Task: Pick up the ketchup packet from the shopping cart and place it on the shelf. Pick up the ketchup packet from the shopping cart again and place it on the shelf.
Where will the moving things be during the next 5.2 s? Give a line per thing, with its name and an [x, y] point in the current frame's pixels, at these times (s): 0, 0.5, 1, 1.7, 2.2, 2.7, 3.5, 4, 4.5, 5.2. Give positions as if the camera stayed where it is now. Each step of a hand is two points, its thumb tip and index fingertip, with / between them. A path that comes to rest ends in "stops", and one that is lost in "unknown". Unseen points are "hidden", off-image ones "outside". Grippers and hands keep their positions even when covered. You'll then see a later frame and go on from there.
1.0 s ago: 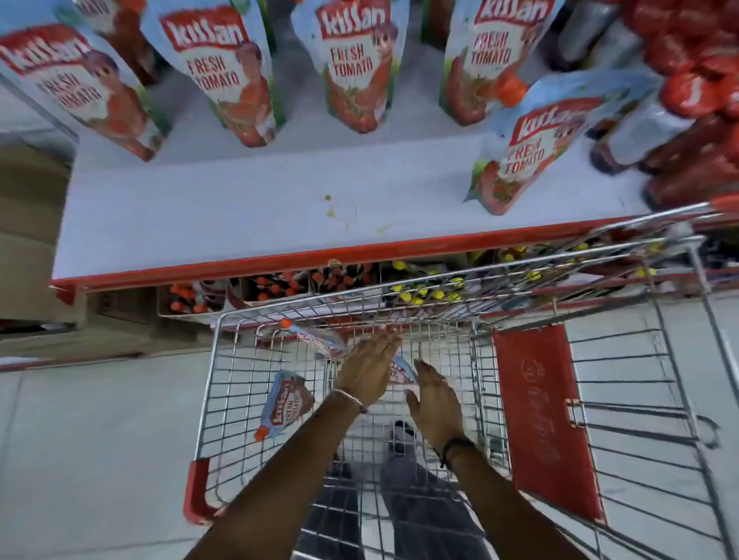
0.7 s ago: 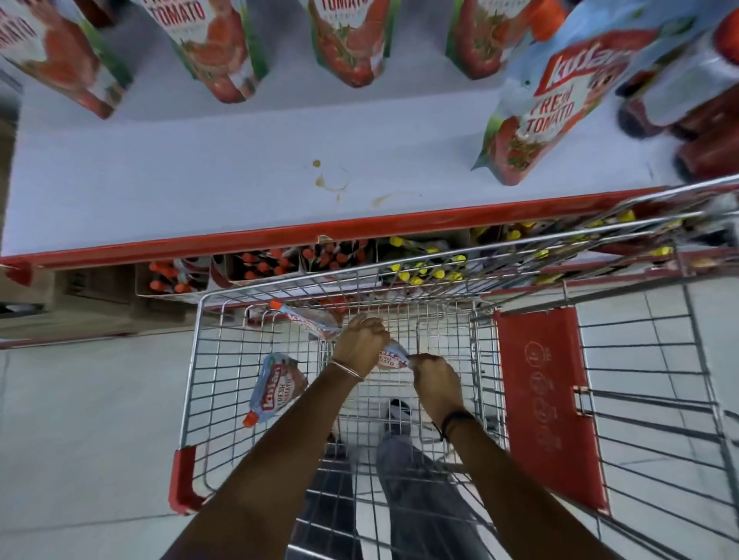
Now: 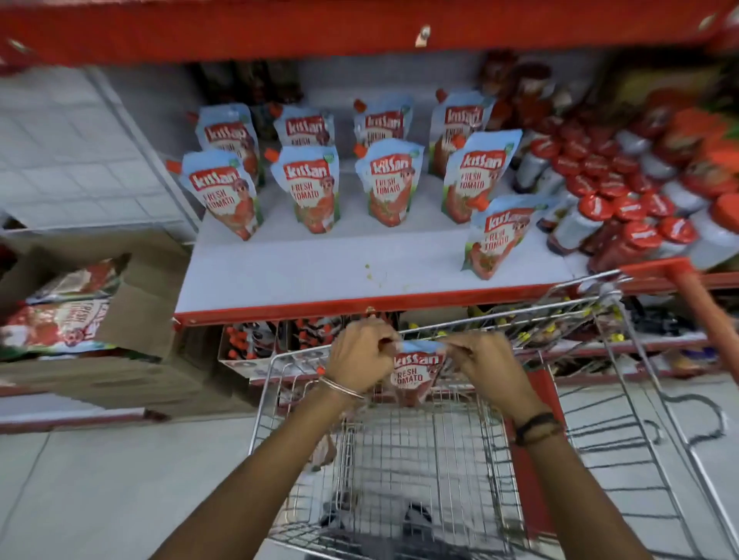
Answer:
Kissan ketchup pouch with orange cap: [415, 372] [410, 252] [407, 242] [411, 237] stops
Kissan ketchup pouch with orange cap: [345, 387] [345, 387] [345, 387] [345, 387] [345, 387] [350, 394] [316, 329] [304, 248] [308, 248] [285, 239]
left hand: [390, 344]/[401, 342] [388, 207]/[394, 209] [385, 201]/[394, 204] [344, 299]/[349, 290] [315, 391]/[339, 370] [322, 383]/[331, 381] [286, 292]/[295, 286] [281, 207]/[281, 203] [291, 207]/[294, 206] [285, 355]/[290, 354]
right hand: [444, 346]/[439, 348] [449, 205]/[444, 198] [444, 200]/[437, 201] [370, 311]/[372, 300] [350, 389]/[347, 372] [366, 390]/[352, 386] [343, 294]/[336, 285] [329, 203]/[324, 200] [345, 207]/[336, 201] [302, 358]/[303, 353]

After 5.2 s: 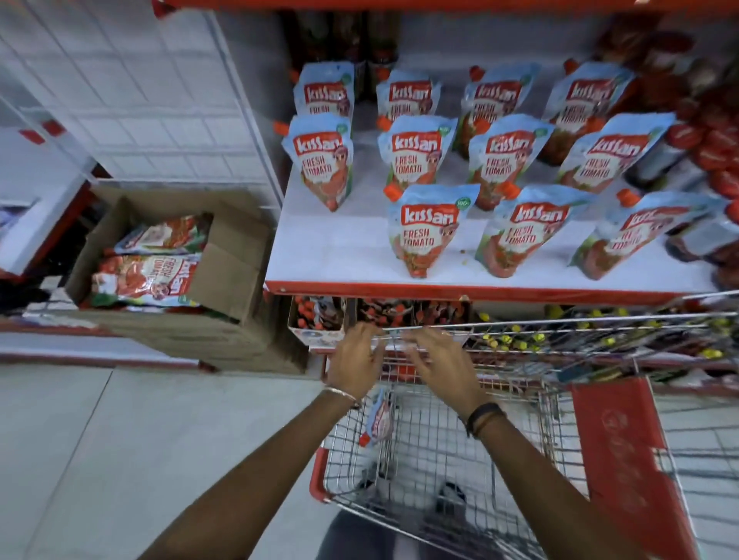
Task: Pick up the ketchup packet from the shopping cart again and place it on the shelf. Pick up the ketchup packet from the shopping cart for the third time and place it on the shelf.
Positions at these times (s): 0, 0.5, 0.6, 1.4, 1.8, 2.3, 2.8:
Kissan ketchup pouch with orange cap: [378, 418] [376, 417] [376, 418] [392, 386] [344, 296] [308, 224] [312, 227]
left hand: [382, 339]/[382, 337] [370, 430]/[362, 428] [370, 430]/[364, 429] [373, 367]/[374, 366] [309, 254]/[316, 249] [281, 184]/[284, 185] [292, 192]/[295, 190]
right hand: [405, 345]/[403, 339] [397, 406]/[377, 397] [397, 406]/[379, 399] [416, 366]/[407, 362] [377, 250]/[369, 244] [335, 183]/[330, 178] [344, 191]/[334, 189]

